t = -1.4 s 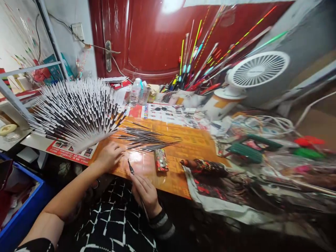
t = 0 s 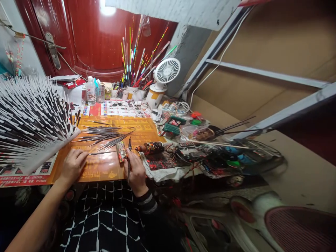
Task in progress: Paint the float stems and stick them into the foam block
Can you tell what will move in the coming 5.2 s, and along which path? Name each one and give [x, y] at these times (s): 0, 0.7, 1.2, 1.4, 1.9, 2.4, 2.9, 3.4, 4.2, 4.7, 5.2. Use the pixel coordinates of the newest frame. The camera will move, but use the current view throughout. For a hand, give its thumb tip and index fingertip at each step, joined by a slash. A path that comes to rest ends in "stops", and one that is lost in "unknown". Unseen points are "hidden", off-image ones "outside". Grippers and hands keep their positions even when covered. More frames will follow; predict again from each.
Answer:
thin dark paintbrush: [129, 161] [116, 180] [103, 186] [103, 187] [103, 187] [103, 188] [103, 188] [103, 188] [128, 180] [124, 176] [124, 176]
thin black float stem: [102, 152] [110, 155] [106, 157] [107, 157] [107, 157] [107, 157] [106, 157] [107, 157] [107, 155] stops
left hand: [86, 157]/[89, 154] [91, 158]/[93, 158] [91, 159]/[93, 160] [92, 159]/[93, 160] [92, 159]/[93, 160] [92, 159]/[93, 160] stops
right hand: [127, 161]/[128, 149] [113, 178]/[111, 171] [101, 183]/[96, 176] [101, 183]/[95, 176] [100, 182]/[96, 175] [101, 184]/[96, 177] [101, 183]/[96, 176] [101, 182]/[97, 176] [125, 176]/[123, 171] [122, 175]/[121, 168] [122, 174]/[122, 167]

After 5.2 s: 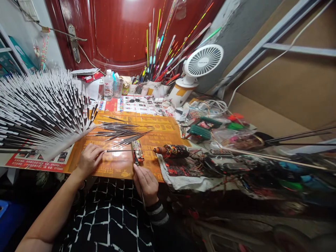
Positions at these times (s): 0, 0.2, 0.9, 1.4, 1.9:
thin black float stem: [121, 150] [121, 150] [108, 152] hidden hidden
left hand: [103, 152]/[105, 152] [103, 152]/[104, 152] [84, 154]/[87, 152] [25, 135]/[32, 136] [34, 126]/[38, 131]
right hand: [135, 172]/[136, 166] [136, 173]/[136, 166] [138, 180]/[137, 178] stops

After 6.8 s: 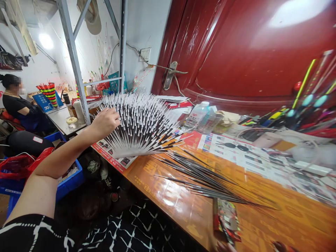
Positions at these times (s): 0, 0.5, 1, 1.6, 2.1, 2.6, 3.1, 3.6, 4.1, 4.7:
thin dark paintbrush: hidden outside outside [261, 235] [259, 238] outside [221, 239] [223, 239] [217, 251] [175, 217]
thin black float stem: hidden hidden [192, 180] [197, 188] [195, 185] [201, 190] [200, 190] [200, 190] [200, 190] [196, 192]
left hand: [117, 121]/[115, 126] [160, 176]/[161, 174] [164, 167]/[166, 169] [169, 173]/[171, 173] [169, 172]/[172, 172] [172, 176]/[174, 176] [171, 175]/[173, 175] [172, 175]/[174, 175] [173, 175]/[173, 177] [173, 178]/[173, 179]

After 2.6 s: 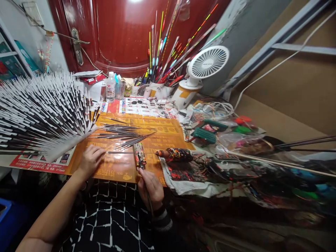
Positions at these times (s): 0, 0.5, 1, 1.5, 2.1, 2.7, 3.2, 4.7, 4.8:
thin dark paintbrush: [144, 182] [139, 177] [139, 177] [138, 188] [115, 186] [115, 186] [118, 192] hidden [212, 202]
thin black float stem: [123, 153] [123, 153] [123, 152] [123, 153] [121, 156] [122, 156] [109, 157] hidden hidden
left hand: [105, 154]/[107, 153] [104, 154]/[106, 153] [104, 153]/[106, 152] [105, 154]/[107, 153] [106, 156]/[107, 156] [106, 156]/[108, 156] [87, 159]/[91, 156] [100, 159]/[102, 156] [105, 157]/[107, 154]
right hand: [141, 177]/[142, 170] [136, 177]/[136, 170] [136, 176]/[137, 169] [133, 179]/[133, 173] [114, 182]/[109, 174] [113, 182]/[110, 174] [117, 189]/[111, 186] unknown

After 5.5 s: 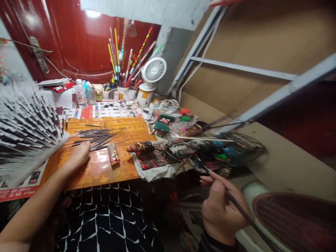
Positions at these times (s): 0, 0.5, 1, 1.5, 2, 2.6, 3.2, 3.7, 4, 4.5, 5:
thin dark paintbrush: [231, 197] [267, 185] [248, 166] [257, 172] [254, 194] [165, 199] [120, 192] [94, 191] [94, 192] [93, 191] [111, 190]
thin black float stem: hidden hidden [92, 148] [97, 153] [96, 157] [91, 157] [96, 157] [99, 160] stops
left hand: [86, 151]/[89, 150] [77, 153]/[76, 156] [77, 158]/[80, 153] [80, 162]/[87, 154] [76, 163]/[80, 161] [73, 163]/[77, 161] [77, 162]/[82, 160] [81, 165]/[84, 163] stops
right hand: [217, 181]/[209, 171] [246, 169]/[233, 164] [230, 157]/[220, 156] [242, 164]/[232, 161] [232, 179]/[223, 171] [155, 182]/[151, 176] [116, 186]/[111, 179] [93, 188]/[86, 182] [92, 186]/[86, 181] [92, 187]/[85, 180] [108, 185]/[102, 180]

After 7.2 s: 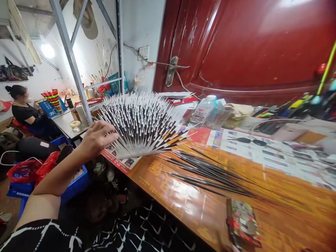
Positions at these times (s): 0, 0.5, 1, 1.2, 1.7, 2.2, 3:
thin dark paintbrush: hidden hidden outside outside outside outside [273, 244]
thin black float stem: hidden hidden hidden hidden [190, 176] [204, 188] [202, 184]
left hand: [112, 135]/[119, 136] [112, 126]/[114, 130] [112, 133]/[120, 132] [150, 166]/[157, 166] [159, 162]/[163, 164] [175, 174]/[176, 175] [174, 172]/[178, 171]

